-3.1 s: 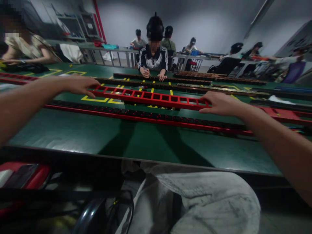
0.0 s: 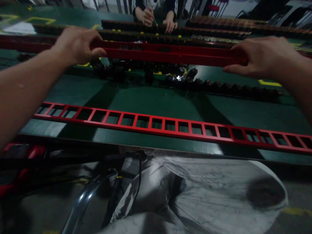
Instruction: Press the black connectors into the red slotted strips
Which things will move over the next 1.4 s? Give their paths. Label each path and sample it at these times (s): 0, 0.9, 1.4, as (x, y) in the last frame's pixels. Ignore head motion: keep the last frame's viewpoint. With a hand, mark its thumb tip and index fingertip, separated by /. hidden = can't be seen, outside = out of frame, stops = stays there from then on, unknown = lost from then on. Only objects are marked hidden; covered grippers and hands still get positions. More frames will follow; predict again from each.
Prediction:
red slotted strip: (161, 53) (165, 43) (163, 59)
left hand: (109, 52)/(102, 41) (112, 41)/(104, 34) (118, 56)/(110, 49)
right hand: (221, 70)/(230, 52) (230, 64)/(242, 50) (218, 76)/(226, 65)

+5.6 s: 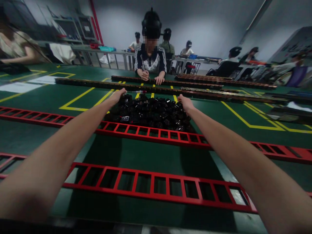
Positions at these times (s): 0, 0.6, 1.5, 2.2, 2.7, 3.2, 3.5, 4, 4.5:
red slotted strip: (151, 185) (151, 185) (151, 185) (151, 185) (150, 184) (140, 147) (139, 142) (141, 144) (138, 142)
pile of black connectors: (149, 113) (156, 112) stops
left hand: (125, 88)/(128, 91) (120, 97)/(122, 98) (95, 132)/(100, 122) (91, 131)/(95, 120) (75, 184)/(89, 160) (59, 146)/(68, 131) (65, 141)/(73, 128) (64, 141)/(68, 138) (69, 139)/(69, 140)

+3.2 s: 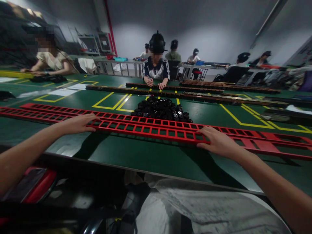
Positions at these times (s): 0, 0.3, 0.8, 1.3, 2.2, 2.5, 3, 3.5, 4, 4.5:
red slotted strip: (149, 132) (148, 130) (150, 130) (147, 129) (152, 130) (155, 130) stops
left hand: (97, 129)/(101, 121) (99, 127)/(103, 119) (100, 126)/(100, 126) (102, 125)/(101, 127) (107, 127)/(105, 128) (118, 129)/(116, 130) (122, 129)/(120, 130) (141, 117)/(136, 119) (160, 125)/(160, 126) (159, 127)/(154, 127)
right hand: (198, 143)/(196, 134) (193, 140)/(194, 134) (194, 140)/(196, 141) (195, 139)/(198, 140) (200, 139)/(202, 141) (216, 141)/(217, 143) (219, 142)/(220, 143) (199, 126)/(200, 126) (171, 126)/(171, 127) (171, 128)/(174, 128)

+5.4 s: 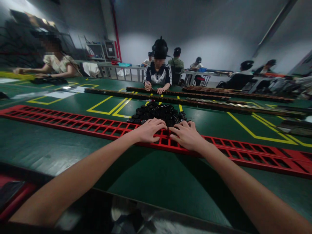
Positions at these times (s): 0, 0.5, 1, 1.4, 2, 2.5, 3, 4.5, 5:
left hand: (158, 137)/(165, 130) (158, 138)/(167, 131) (159, 138)/(168, 131) (158, 137)/(169, 132) (158, 138)/(163, 137) (159, 135)/(166, 131) (157, 132)/(164, 129) (160, 131)/(165, 131) (158, 132)/(164, 134)
right hand: (170, 135)/(169, 130) (170, 132)/(170, 128) (173, 131)/(170, 130) (174, 131)/(171, 120) (171, 136)/(170, 129) (174, 135)/(172, 131) (171, 133)/(170, 131) (168, 134)/(165, 132) (169, 135)/(165, 134)

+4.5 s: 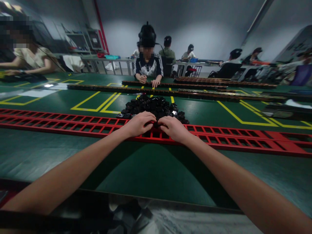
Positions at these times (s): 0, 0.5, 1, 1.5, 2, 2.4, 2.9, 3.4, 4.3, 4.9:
left hand: (152, 124)/(156, 123) (149, 125)/(156, 127) (150, 126)/(157, 127) (150, 126)/(157, 127) (150, 126)/(156, 127) (147, 126)/(154, 129) (148, 127)/(155, 128) (150, 127)/(156, 128) (151, 127)/(156, 128) (154, 129)/(162, 128)
right hand: (160, 126)/(156, 124) (160, 127)/(157, 127) (160, 127)/(158, 128) (160, 126)/(158, 128) (160, 126)/(158, 128) (160, 126)/(158, 128) (181, 114)/(184, 114) (183, 118)/(185, 119) (187, 117)/(182, 113) (173, 121)/(173, 115)

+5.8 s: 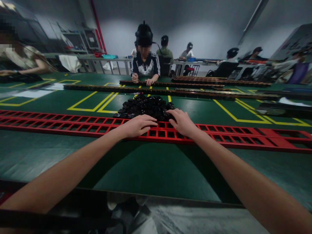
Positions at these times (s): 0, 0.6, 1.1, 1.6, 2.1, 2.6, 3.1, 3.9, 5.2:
left hand: (150, 128)/(158, 126) (150, 127)/(156, 125) (150, 127)/(156, 125) (147, 121)/(152, 119) (143, 121)/(147, 115) (144, 121)/(148, 115) (144, 121)/(148, 115) (144, 121)/(148, 115) (135, 115)/(131, 112)
right hand: (171, 119)/(166, 112) (172, 117)/(167, 108) (167, 124)/(162, 114) (164, 125)/(161, 121) (164, 125)/(159, 122) (163, 126)/(159, 123) (166, 121)/(163, 124) (174, 117)/(172, 117) (176, 118)/(173, 117)

